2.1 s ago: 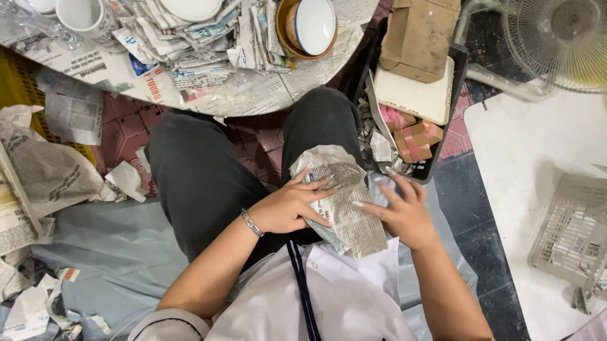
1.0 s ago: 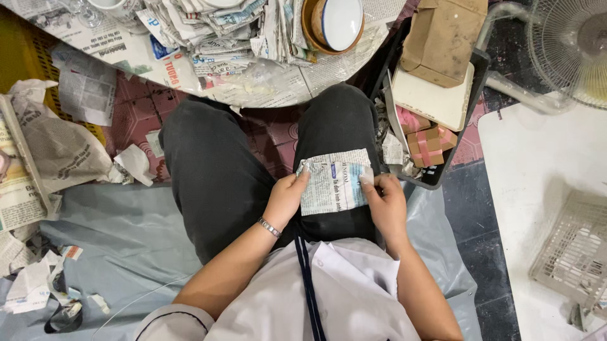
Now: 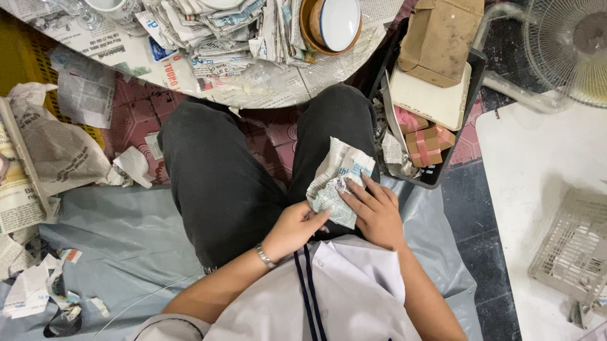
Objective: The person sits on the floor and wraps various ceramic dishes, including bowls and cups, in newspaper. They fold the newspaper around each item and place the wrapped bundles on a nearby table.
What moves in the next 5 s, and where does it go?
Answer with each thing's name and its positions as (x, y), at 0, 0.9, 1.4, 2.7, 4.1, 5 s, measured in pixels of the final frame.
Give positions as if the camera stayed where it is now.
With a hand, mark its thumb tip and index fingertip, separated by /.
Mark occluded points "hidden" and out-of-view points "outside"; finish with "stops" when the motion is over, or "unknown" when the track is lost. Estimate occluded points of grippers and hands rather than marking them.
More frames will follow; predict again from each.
small folded newspaper sheet: (339, 180) (345, 177) (350, 171) outside hidden hidden
left hand: (328, 211)/(329, 208) (327, 213)/(332, 194) (338, 164)/(321, 163) outside outside outside
right hand: (359, 212)/(343, 192) (364, 196)/(360, 193) (368, 171)/(377, 176) (226, 18)/outside (221, 22)/outside outside

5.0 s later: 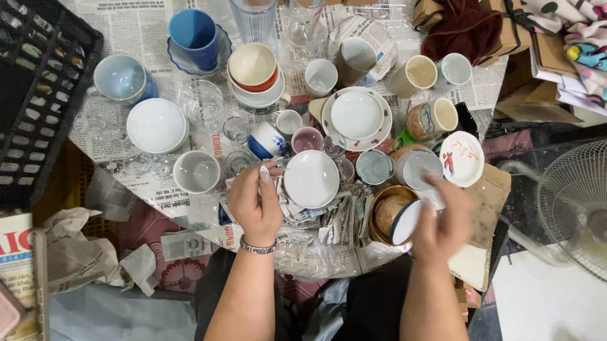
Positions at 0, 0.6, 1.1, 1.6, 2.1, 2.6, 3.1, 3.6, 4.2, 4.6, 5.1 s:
large newspaper sheet with blue panel: (374, 44) (374, 44) (374, 44) (359, 34) (352, 33) (353, 30) (354, 28) (364, 22) outside (425, 63) (361, 190)
left hand: (265, 170)/(271, 162) (271, 167)/(278, 160) (272, 163)/(281, 158) (282, 151)/(288, 146) (303, 156)/(303, 155) (304, 157)/(302, 158) (305, 156)/(304, 157) (303, 155)/(302, 156) (294, 156)/(297, 152) (304, 177)/(300, 143) (319, 206)/(317, 178)
right hand: (430, 199)/(434, 182) (475, 210)/(480, 200) (404, 102)/(420, 67) (371, 89)/(369, 41) (368, 87)/(369, 33) (361, 84)/(370, 28) (364, 73)/(343, 36) (365, 68)/(372, 25) (413, 13)/(432, 2) (452, 103)/(457, 84) (416, 192)/(437, 168)

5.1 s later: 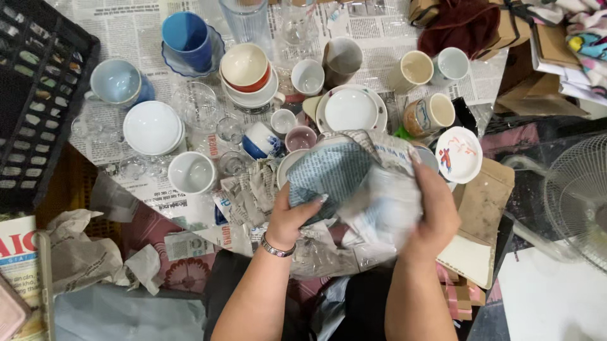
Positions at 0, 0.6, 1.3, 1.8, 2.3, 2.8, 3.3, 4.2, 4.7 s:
large newspaper sheet with blue panel: (356, 185) (326, 152) (319, 178) (250, 130) (227, 104) (235, 82) (253, 94) (288, 95) (438, 337)
pink ceramic plate: hidden (360, 151) (335, 195) (392, 169) (539, 132) (420, 2) (387, 17) (380, 19) hidden
left hand: (315, 201)/(313, 173) (287, 190)/(278, 167) (256, 193)/(266, 169) (252, 181)/(232, 157) (204, 185)/(216, 148) (221, 179)/(213, 159) (214, 188)/(236, 167) (244, 167)/(248, 150) (378, 312)/(379, 300)
right hand: (411, 186)/(432, 162) (424, 294)/(438, 274) (357, 239)/(367, 191) (426, 183)/(432, 156) (541, 176)/(520, 166) (431, 16)/(427, 21) (396, 24)/(400, 30) (459, 66)/(495, 23) outside

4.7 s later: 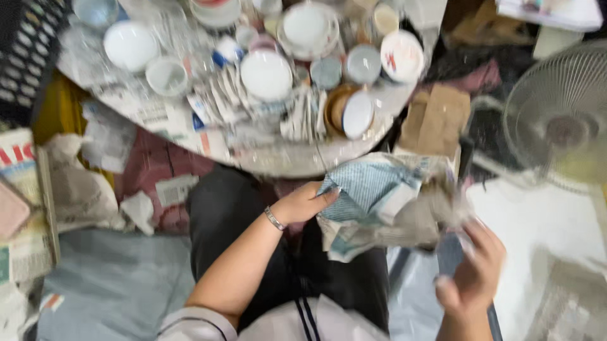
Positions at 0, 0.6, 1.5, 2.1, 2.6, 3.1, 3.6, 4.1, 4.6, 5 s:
large newspaper sheet with blue panel: (389, 204) (386, 273) (383, 259) (374, 265) (356, 236) (363, 254) (363, 261) (351, 262) (363, 280) (360, 289)
left hand: (337, 192)/(342, 192) (352, 281)/(362, 264) (348, 279)/(366, 237) (338, 244)/(347, 235) (306, 193)/(314, 200) (317, 210)/(303, 203) (373, 285)/(397, 253) (364, 295)/(386, 260) (278, 320)/(319, 276) (321, 316)/(325, 280)
right hand: (425, 263)/(452, 241) (403, 288)/(407, 257) (407, 259)/(439, 219) (410, 246)/(412, 235) (423, 229)/(440, 212) (419, 229)/(445, 204) (421, 295)/(413, 279) (393, 317)/(393, 288) (401, 314)/(395, 291) outside/(392, 305)

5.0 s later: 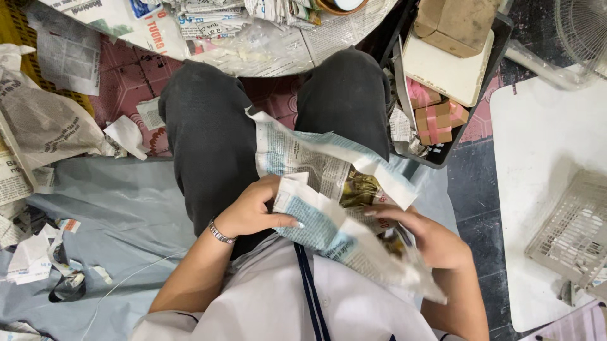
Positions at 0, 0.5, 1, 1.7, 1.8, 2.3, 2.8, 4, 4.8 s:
large newspaper sheet with blue panel: (341, 199) (337, 169) (334, 162) (334, 155) (334, 151) (335, 154) (327, 152) (323, 117) (338, 112)
left hand: (297, 226)/(302, 191) (286, 194)/(290, 172) (287, 160)/(291, 156) (266, 140)/(259, 149) (266, 138)/(266, 141) (267, 180)/(277, 179) (257, 155)/(267, 161) (359, 195)/(363, 161) (346, 195)/(358, 146)
right hand: (390, 253)/(376, 213) (386, 187)/(382, 181) (387, 196)/(385, 173) (390, 157)/(395, 134) (387, 158)/(399, 123) (398, 154)/(391, 141) (403, 122)/(394, 125) (382, 86)/(399, 93) (408, 130)/(422, 130)

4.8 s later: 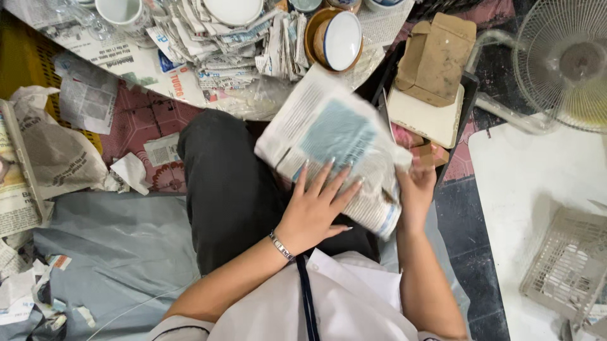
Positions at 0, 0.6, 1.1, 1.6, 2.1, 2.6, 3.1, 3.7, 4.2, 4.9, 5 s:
large newspaper sheet with blue panel: (337, 152) (359, 190) (343, 188) (357, 202) (354, 192) (350, 174) (344, 171) (344, 175) (346, 196) (340, 204) (339, 203)
left hand: (344, 228)/(355, 182) (329, 226)/(347, 209) (313, 229)/(335, 212) (311, 213)/(340, 205) (313, 204)/(299, 211) (310, 167)/(309, 157) (305, 169)/(309, 174) (355, 231)/(360, 187) (333, 228)/(360, 204) (313, 241)/(349, 205) (317, 236)/(350, 200)
right hand: (399, 168)/(412, 168) (426, 252)/(448, 229) (370, 256)/(342, 236) (392, 225)/(372, 208) (393, 220)/(386, 214) (384, 174)/(382, 169) (385, 162)/(385, 176) (391, 185)/(408, 177) (392, 232)/(408, 221) (383, 216)/(357, 208) (378, 222)/(356, 215)

